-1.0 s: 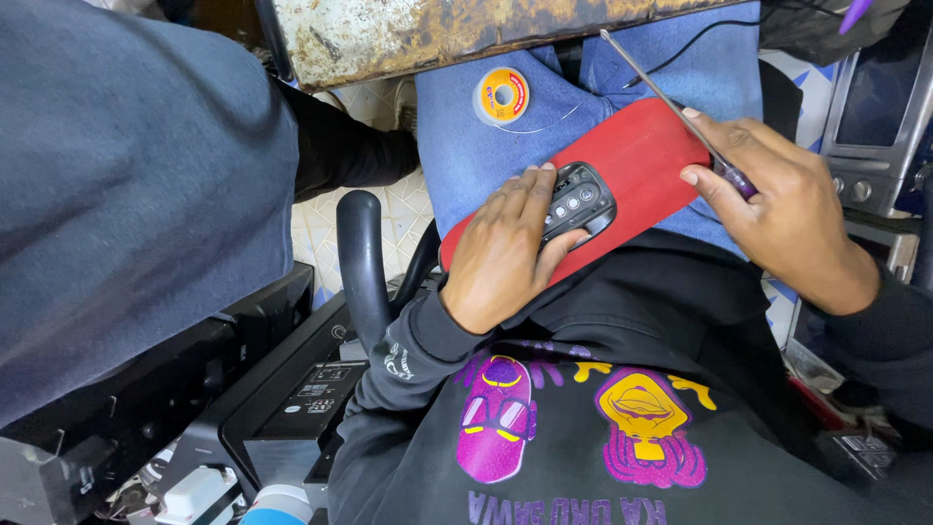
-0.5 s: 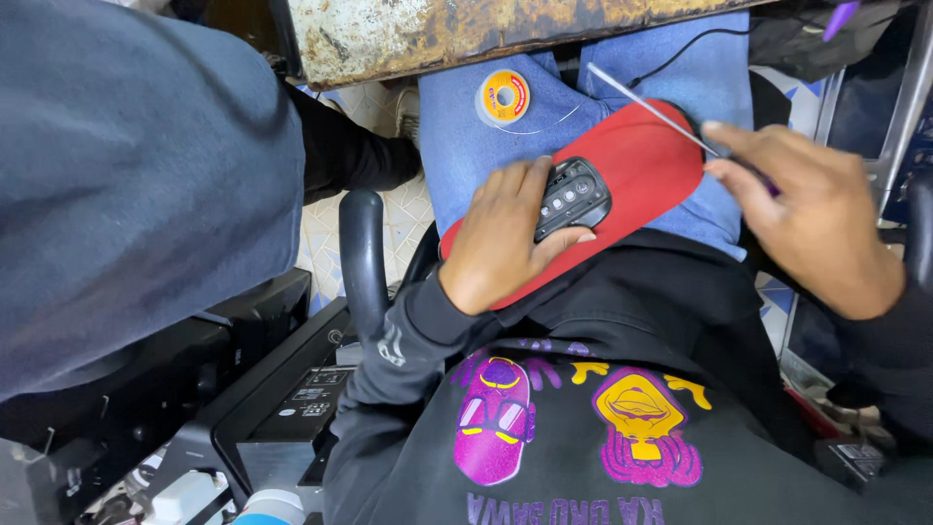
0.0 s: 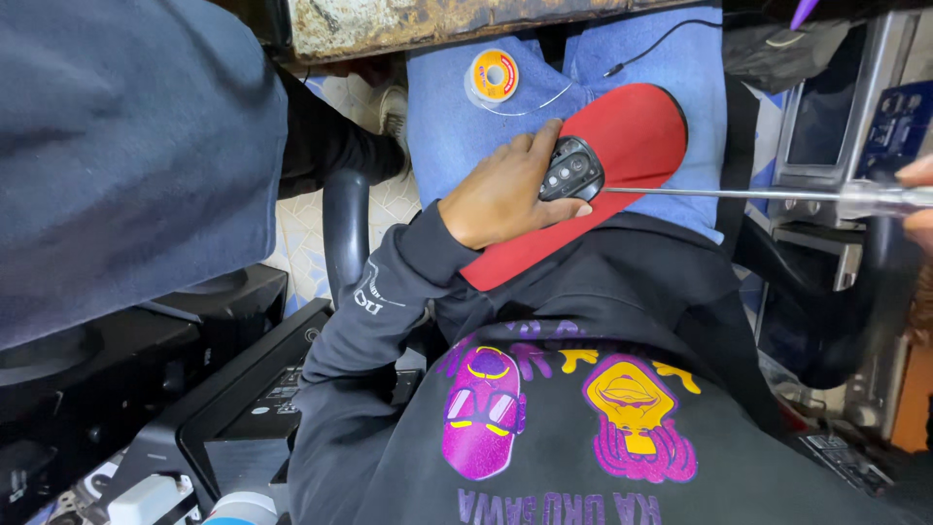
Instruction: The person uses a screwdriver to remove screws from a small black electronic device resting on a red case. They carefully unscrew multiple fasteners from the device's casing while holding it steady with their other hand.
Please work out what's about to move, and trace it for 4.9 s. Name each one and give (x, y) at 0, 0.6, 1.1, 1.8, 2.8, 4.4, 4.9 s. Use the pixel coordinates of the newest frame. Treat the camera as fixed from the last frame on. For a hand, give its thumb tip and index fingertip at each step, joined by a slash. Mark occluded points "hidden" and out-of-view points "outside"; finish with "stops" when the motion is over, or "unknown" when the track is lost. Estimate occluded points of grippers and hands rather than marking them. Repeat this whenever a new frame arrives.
red portable speaker with black panel: (579, 178) (576, 179) (576, 179) (581, 191) (584, 189) (560, 181) (560, 181)
long screwdriver with clear purple handle: (711, 153) (762, 205) (759, 207) (659, 220) (686, 244) (675, 236) (671, 226)
left hand: (588, 211)/(561, 126) (592, 212)/(559, 121) (590, 213)/(559, 123) (588, 226)/(582, 109) (601, 224)/(582, 109) outside/(38, 64) outside

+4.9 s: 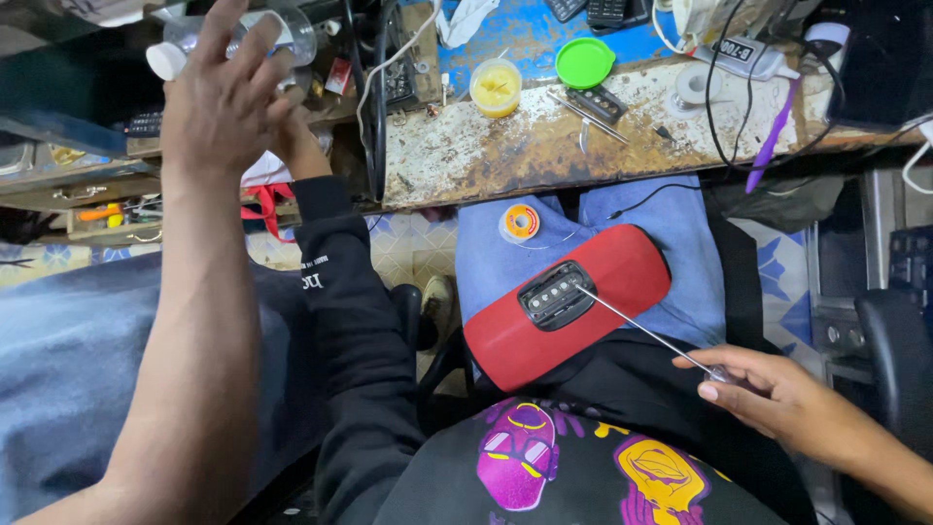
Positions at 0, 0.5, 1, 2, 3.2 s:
red portable speaker with black panel: (569, 305) (569, 305) (577, 301) (570, 303) (575, 330)
long screwdriver with clear purple handle: (668, 346) (678, 338) (713, 338) (681, 331) (719, 401)
clear plastic bottle with white cap: (241, 41) (110, 117) hidden hidden hidden
left hand: (277, 108)/(292, 80) (166, 127)/(115, 148) (593, 329)/(574, 244) (585, 311)/(575, 252) (594, 318)/(557, 259)
right hand: (703, 387)/(673, 369) (732, 368)/(724, 349) (745, 379)/(754, 337) (712, 369)/(714, 329) (771, 437)/(725, 391)

